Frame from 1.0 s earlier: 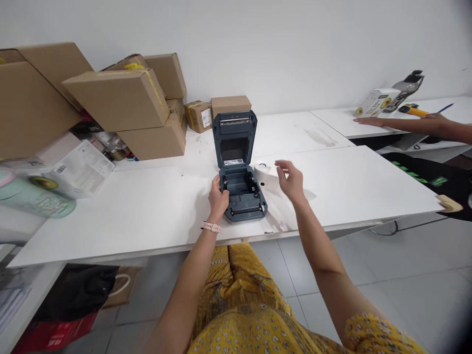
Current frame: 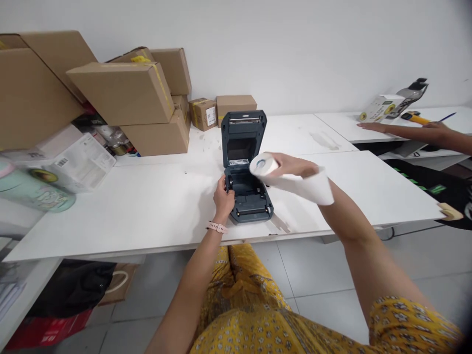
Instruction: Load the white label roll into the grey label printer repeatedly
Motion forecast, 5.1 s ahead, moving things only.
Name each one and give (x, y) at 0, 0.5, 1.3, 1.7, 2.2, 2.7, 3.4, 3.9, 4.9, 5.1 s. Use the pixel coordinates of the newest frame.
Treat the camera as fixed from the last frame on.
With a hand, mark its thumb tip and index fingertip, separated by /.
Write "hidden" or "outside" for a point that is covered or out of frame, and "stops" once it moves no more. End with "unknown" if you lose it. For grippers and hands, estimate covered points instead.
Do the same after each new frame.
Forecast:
large white label roll: (256, 178) (243, 186) (243, 185) (244, 189) (244, 187) (245, 186) hidden hidden hidden hidden
left hand: (231, 192)/(226, 175) (231, 193)/(225, 175) (231, 192)/(226, 176) (231, 192)/(227, 175) (250, 207)/(254, 197) (264, 243)/(263, 221) (276, 266)/(280, 247) (283, 268)/(289, 257) (245, 239)/(240, 260) (248, 229)/(246, 240)

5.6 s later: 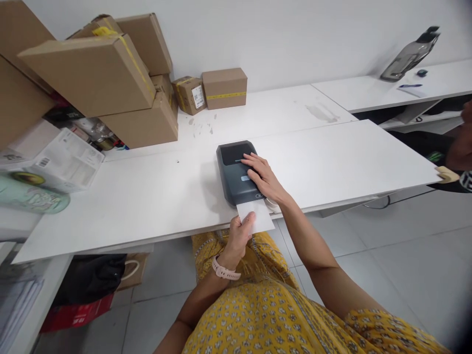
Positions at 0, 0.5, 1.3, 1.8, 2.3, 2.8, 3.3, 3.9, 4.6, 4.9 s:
grey label printer: (240, 173) (240, 173) (240, 172) (240, 168) stops
large white label roll: hidden hidden hidden (238, 168) (238, 168) (237, 168) (241, 162) (275, 154) (267, 152) (267, 152)
small white paper roll with black core: (263, 168) (263, 168) (263, 168) (263, 168) (263, 168) (263, 168) (263, 168) (263, 168) (263, 168) (253, 170)
left hand: (257, 211)/(256, 218) (252, 214)/(247, 228) (230, 195)/(221, 181) (212, 165)/(208, 153) (228, 175)/(218, 159) (227, 177)/(216, 156) (227, 176)/(215, 157) (226, 177)/(218, 158) stops
right hand: (248, 171)/(239, 162) (245, 176)/(235, 158) (261, 178)/(261, 164) (266, 131)/(269, 101) (231, 89)/(240, 55) (233, 170)/(226, 157) (250, 174)/(227, 152) (274, 161)/(272, 145) (268, 175)/(263, 164) (273, 160)/(266, 159)

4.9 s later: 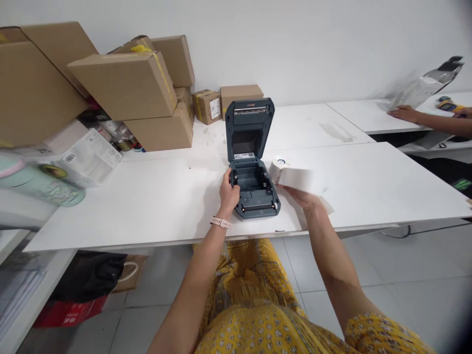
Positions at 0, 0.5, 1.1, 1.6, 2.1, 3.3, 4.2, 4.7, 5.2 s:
grey label printer: (251, 176) (250, 175) (250, 175) (250, 175) (250, 175) (250, 177) (253, 186) stops
small white paper roll with black core: (264, 183) (247, 186) stops
left hand: (236, 188)/(231, 168) (237, 187)/(231, 168) (240, 186)/(233, 172) (240, 186)/(234, 172) (240, 186)/(235, 172) (252, 208)/(232, 190) (249, 198)/(230, 184) (244, 220)/(247, 227) (269, 218)/(269, 231)
right hand: (287, 176)/(279, 173) (248, 188)/(241, 183) (249, 184)/(244, 182) (252, 197)/(245, 191) (250, 214)/(244, 204) (283, 97)/(262, 97) (267, 191)/(274, 171) (279, 202)/(259, 194) (271, 201)/(257, 192)

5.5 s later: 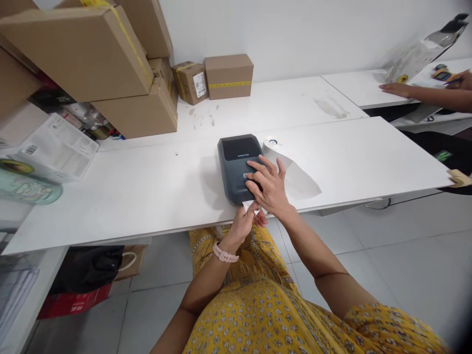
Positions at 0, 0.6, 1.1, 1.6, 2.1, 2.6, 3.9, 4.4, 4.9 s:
grey label printer: (242, 169) (244, 170) (242, 162) stops
large white label roll: (271, 147) (271, 147) (271, 147) (271, 147) (271, 147) (271, 147) (271, 147) (272, 149) (244, 149)
small white paper roll with black core: (241, 172) (241, 172) (241, 172) (242, 171) (241, 172) (268, 144) (265, 163) stops
left hand: (259, 199)/(263, 216) (228, 199)/(224, 182) (230, 167)/(215, 149) (230, 170)/(212, 150) (225, 171)/(212, 147) (224, 171)/(214, 149) stops
right hand: (246, 182)/(244, 181) (270, 194)/(269, 174) (261, 125)/(276, 88) (237, 158)/(232, 156) (244, 172)/(235, 168) (263, 158)/(259, 144) (278, 143)/(268, 131) (272, 157)/(263, 150) (253, 168)/(240, 153)

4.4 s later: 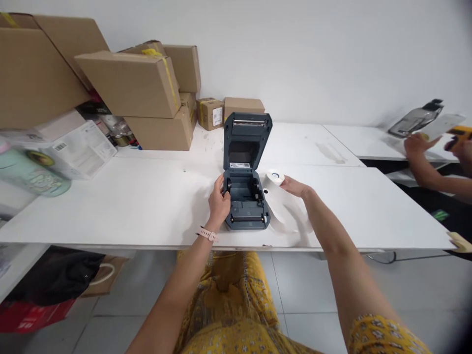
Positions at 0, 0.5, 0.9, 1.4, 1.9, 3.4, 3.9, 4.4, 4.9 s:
grey label printer: (245, 185) (244, 185) (242, 181) (242, 182) (245, 184) (250, 195) (245, 198) (249, 187) (249, 187)
large white label roll: (274, 181) (250, 178) (239, 190) (240, 190) (242, 191) hidden hidden hidden hidden
left hand: (227, 193)/(224, 174) (227, 196)/(222, 173) (227, 196)/(221, 173) (226, 195)/(236, 182) (231, 207)/(240, 204) (251, 251)/(264, 240) (258, 260)/(269, 247) (274, 217)/(279, 186) (272, 216)/(275, 185)
right hand: (274, 188)/(266, 179) (255, 195)/(244, 179) (239, 200)/(234, 184) (238, 210)/(230, 201) (255, 109)/(246, 113) (243, 182)/(233, 175) (233, 222)/(224, 199) unknown

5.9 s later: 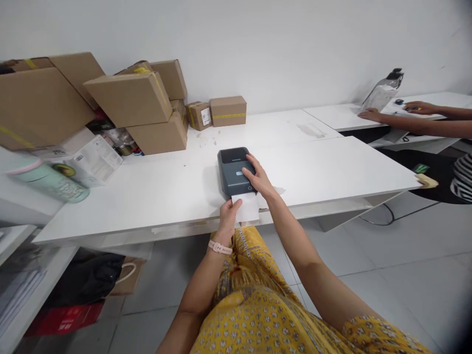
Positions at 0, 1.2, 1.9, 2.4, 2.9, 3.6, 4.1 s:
grey label printer: (237, 173) (236, 170) (239, 170) (239, 162) (235, 158) stops
left hand: (245, 199)/(243, 201) (222, 191)/(217, 183) (223, 191)/(220, 182) (219, 171)/(211, 164) (230, 171)/(219, 160) (227, 174)/(216, 159) (226, 175)/(215, 161)
right hand: (242, 169)/(244, 155) (251, 169)/(251, 160) (264, 183)/(260, 172) (264, 156)/(258, 142) (238, 118)/(246, 106) (231, 169)/(225, 160) (237, 174)/(224, 160)

